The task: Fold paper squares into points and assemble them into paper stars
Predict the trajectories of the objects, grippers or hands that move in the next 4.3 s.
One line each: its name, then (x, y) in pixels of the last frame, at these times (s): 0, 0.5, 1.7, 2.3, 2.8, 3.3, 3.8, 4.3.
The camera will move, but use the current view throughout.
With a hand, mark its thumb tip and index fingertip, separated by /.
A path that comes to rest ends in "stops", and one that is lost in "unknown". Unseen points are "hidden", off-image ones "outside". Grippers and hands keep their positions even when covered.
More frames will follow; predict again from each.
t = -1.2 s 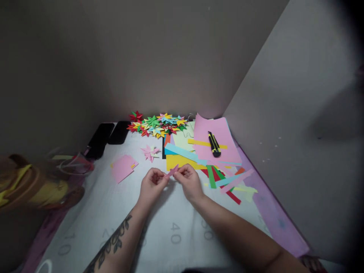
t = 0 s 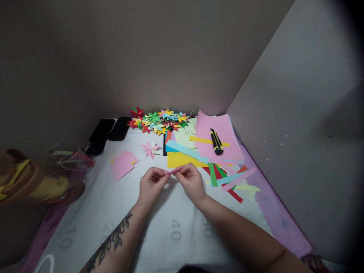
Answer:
left hand: (168, 175)/(163, 176) (171, 175)/(166, 169) (169, 173)/(162, 167) (166, 172)/(166, 171) (167, 172)/(166, 171) (167, 173)/(167, 171) (170, 174)/(171, 173) (172, 176)/(173, 176)
right hand: (176, 173)/(181, 172) (173, 175)/(180, 172) (173, 173)/(176, 170) (175, 172)/(173, 165) (181, 164)/(173, 169) (174, 171)/(173, 170) (175, 172)/(174, 173) (176, 173)/(175, 177)

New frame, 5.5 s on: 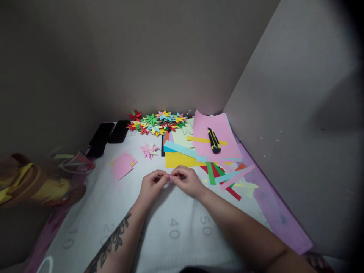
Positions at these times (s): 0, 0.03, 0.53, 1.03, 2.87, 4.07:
folded pink paper point: (171, 178) (171, 178) (170, 180) (167, 175) (126, 159) (163, 173)
pink paper star: (150, 151) (150, 151) (150, 151) (150, 151) hidden (172, 165)
left hand: (168, 176)/(169, 179) (168, 176)/(169, 179) (170, 176)/(167, 175) (172, 178)/(169, 174) (126, 159)/(127, 157) (159, 172)/(162, 170)

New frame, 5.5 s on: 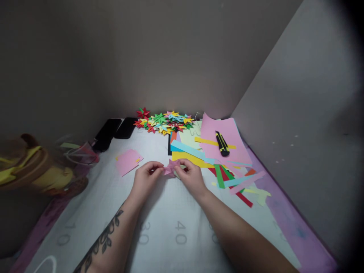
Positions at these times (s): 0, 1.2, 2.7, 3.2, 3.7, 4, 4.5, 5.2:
left hand: (163, 169)/(164, 167) (164, 168)/(163, 168) (164, 170)/(163, 176) (168, 170)/(164, 165) (169, 170)/(166, 167) (170, 173)/(166, 168) (168, 172)/(165, 166) (165, 171)/(168, 169)
right hand: (177, 166)/(174, 165) (171, 169)/(169, 167) stops

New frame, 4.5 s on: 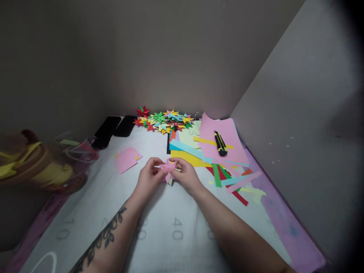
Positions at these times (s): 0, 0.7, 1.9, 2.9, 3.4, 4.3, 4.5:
left hand: (166, 170)/(163, 164) (163, 169)/(166, 167) (164, 169)/(167, 168) (162, 166)/(162, 171) (161, 165)/(159, 173) (162, 165)/(159, 174) (163, 166)/(161, 171)

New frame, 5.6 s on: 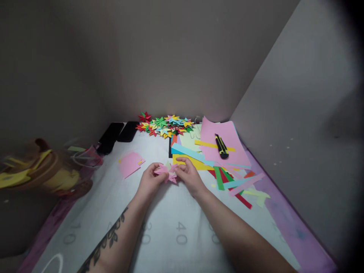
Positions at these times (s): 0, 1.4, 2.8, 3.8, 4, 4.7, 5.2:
pink paper star: (168, 173) (155, 164) (160, 168) (166, 169) (168, 171) (166, 156) (158, 150)
left hand: (169, 174)/(165, 168) (155, 164)/(148, 162) (161, 171)/(153, 159) (167, 172)/(159, 161) (170, 173)/(162, 163) (147, 161)/(139, 156) (129, 159)/(124, 158)
right hand: (174, 169)/(177, 161) (166, 187)/(156, 175) (178, 174)/(171, 168) (171, 172)/(174, 161) (170, 172)/(172, 166) (169, 158)/(170, 150) (163, 152)/(160, 145)

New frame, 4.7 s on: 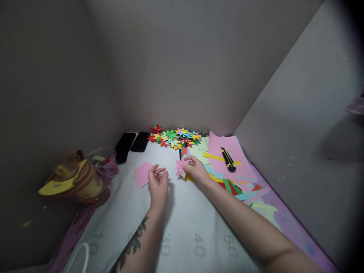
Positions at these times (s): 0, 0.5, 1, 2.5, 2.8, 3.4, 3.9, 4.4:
pink paper star: (181, 167) (170, 160) (169, 160) (174, 160) stops
pink paper square: (143, 174) (143, 174) (143, 174) (182, 182) (189, 190) (184, 194) stops
left hand: (166, 171)/(158, 166) (149, 169)/(143, 168) (151, 167)/(146, 164) (179, 179)/(176, 182) (188, 189)/(182, 183) (178, 191)/(179, 184) (176, 197)/(182, 192) (190, 210)/(193, 200)
right hand: (184, 169)/(184, 162) (175, 163)/(171, 155) (168, 157)/(171, 151) (190, 196)/(191, 183) unknown

